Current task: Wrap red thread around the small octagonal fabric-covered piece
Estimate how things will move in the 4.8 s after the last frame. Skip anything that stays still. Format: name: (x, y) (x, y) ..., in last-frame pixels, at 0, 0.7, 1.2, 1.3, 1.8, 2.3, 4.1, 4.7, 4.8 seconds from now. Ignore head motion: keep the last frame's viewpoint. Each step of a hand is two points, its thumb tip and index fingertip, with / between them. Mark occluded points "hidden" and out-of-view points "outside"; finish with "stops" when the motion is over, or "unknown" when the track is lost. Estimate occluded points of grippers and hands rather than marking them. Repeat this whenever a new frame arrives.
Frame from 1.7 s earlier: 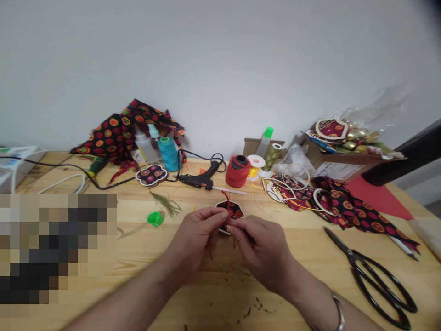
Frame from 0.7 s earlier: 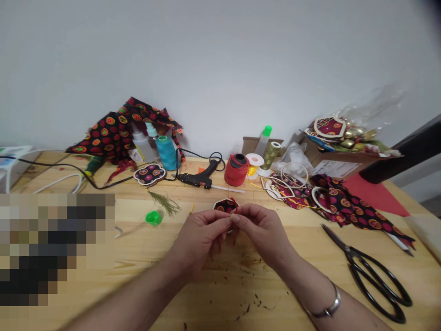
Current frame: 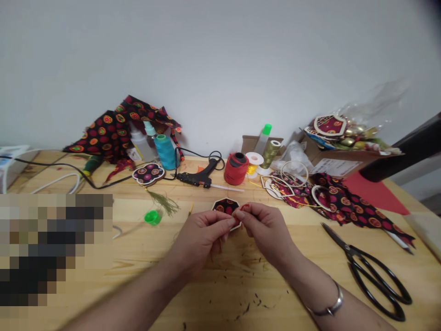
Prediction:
left hand: (237, 219)/(237, 227) (233, 217)/(235, 225) (235, 216)/(235, 225) (234, 217)/(235, 226) (236, 218)/(237, 227) (235, 221)/(237, 225) (216, 238)/(221, 220) (236, 218)/(246, 210) (236, 217)/(245, 213)
right hand: (237, 213)/(237, 222) (235, 214)/(233, 219) (234, 214)/(235, 217) (235, 214)/(235, 218) (239, 213)/(237, 219) (241, 211)/(239, 216) (241, 207)/(246, 215) (237, 211)/(239, 217) (237, 211)/(240, 217)

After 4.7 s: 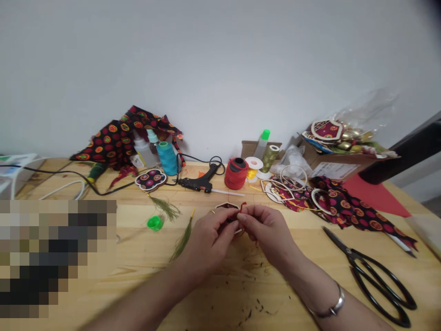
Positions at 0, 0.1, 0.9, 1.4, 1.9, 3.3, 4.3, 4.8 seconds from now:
red thread bundle: (240, 214) (240, 214) (238, 215) (238, 216) (235, 215) (235, 214) (231, 211) (231, 211)
left hand: (237, 222)/(247, 214) (237, 222)/(246, 217) (238, 222)/(242, 226) (239, 223)/(241, 227) (236, 218)/(239, 219) (235, 215)/(238, 223) (231, 211)/(235, 216) (228, 211)/(228, 218)
right hand: (238, 216)/(240, 222) (238, 215)/(240, 221) (237, 216)/(238, 218) (236, 217)/(238, 219) (243, 207)/(237, 219) (236, 215)/(237, 225) (243, 213)/(241, 219) (233, 239)/(229, 240)

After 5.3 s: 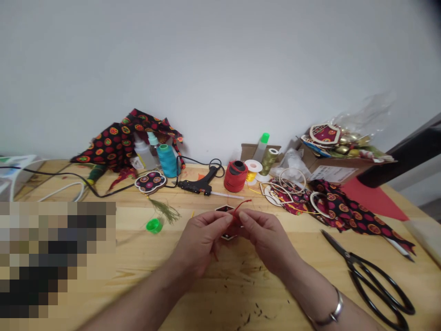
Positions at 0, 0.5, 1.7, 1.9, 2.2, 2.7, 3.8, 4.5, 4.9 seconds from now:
left hand: (234, 217)/(238, 222) (239, 221)/(242, 228) (233, 217)/(234, 224) (234, 217)/(235, 223) (234, 218)/(235, 225) (240, 226)/(243, 230) (237, 222)/(242, 227) stops
right hand: (241, 213)/(231, 218) (237, 219)/(238, 226) (237, 224)/(232, 226) (238, 222)/(234, 226) (238, 221)/(234, 216) (239, 216)/(241, 225) (238, 217)/(236, 226) (238, 224)/(235, 215) (238, 216)/(235, 222)

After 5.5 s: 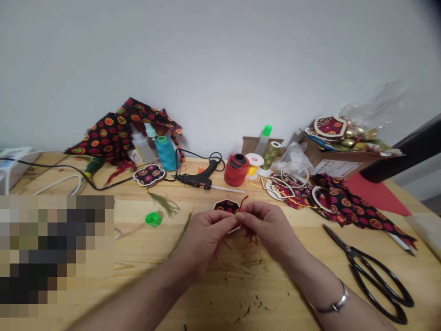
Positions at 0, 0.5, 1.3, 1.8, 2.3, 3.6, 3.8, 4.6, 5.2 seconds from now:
left hand: (240, 218)/(245, 224) (240, 218)/(245, 226) (240, 219)/(240, 224) (239, 217)/(237, 225) (240, 219)/(238, 225) (234, 238)/(243, 224) (234, 238)/(243, 229) (232, 222)/(244, 207) (236, 223)/(246, 215)
right hand: (236, 214)/(239, 218) (237, 213)/(243, 222) (242, 212)/(245, 218) (243, 211)/(246, 218) (243, 210)/(247, 218) (244, 206)/(251, 213) (243, 207)/(251, 214) (239, 213)/(247, 218) (239, 216)/(246, 221)

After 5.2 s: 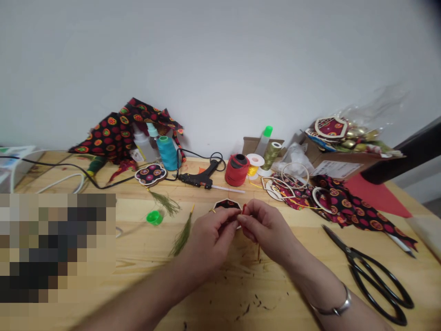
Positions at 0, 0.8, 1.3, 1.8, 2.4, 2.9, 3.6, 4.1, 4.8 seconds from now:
red thread bundle: (242, 216) (241, 218) (240, 218) (240, 218) (240, 219) (239, 214) (237, 213) (236, 211) (232, 212)
left hand: (236, 223)/(246, 214) (240, 222)/(241, 227) (241, 222)/(241, 226) (241, 222)/(239, 226) (239, 220)/(237, 223) (238, 219)/(236, 222) (238, 218)/(237, 219) (235, 214)/(236, 216) (232, 211)/(231, 214)
right hand: (239, 215)/(246, 221) (239, 217)/(246, 223) (239, 218)/(246, 222) (238, 218)/(245, 221) (240, 209)/(242, 222) (238, 214)/(240, 224) (239, 214)/(242, 222) (238, 222)/(233, 227) (234, 246)/(230, 250)

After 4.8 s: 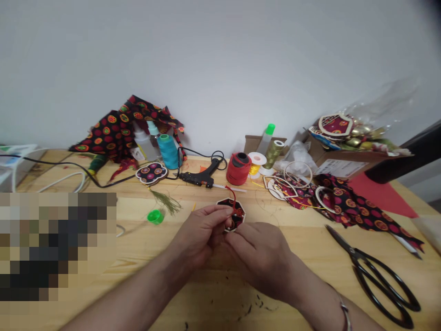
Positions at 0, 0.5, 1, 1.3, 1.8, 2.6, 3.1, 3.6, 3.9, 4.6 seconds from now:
left hand: (234, 210)/(233, 213) (236, 212)/(237, 216) (238, 213)/(237, 219) (239, 213)/(238, 219) (239, 213)/(240, 219) (240, 217)/(242, 224) (236, 211)/(236, 230) (240, 218)/(240, 224) (239, 217)/(239, 223) (240, 217)/(236, 228)
right hand: (236, 246)/(232, 250) (246, 207)/(240, 207) (243, 211)/(240, 212) (242, 212)/(239, 212) (241, 213)/(239, 213) (241, 215)/(241, 217) stops

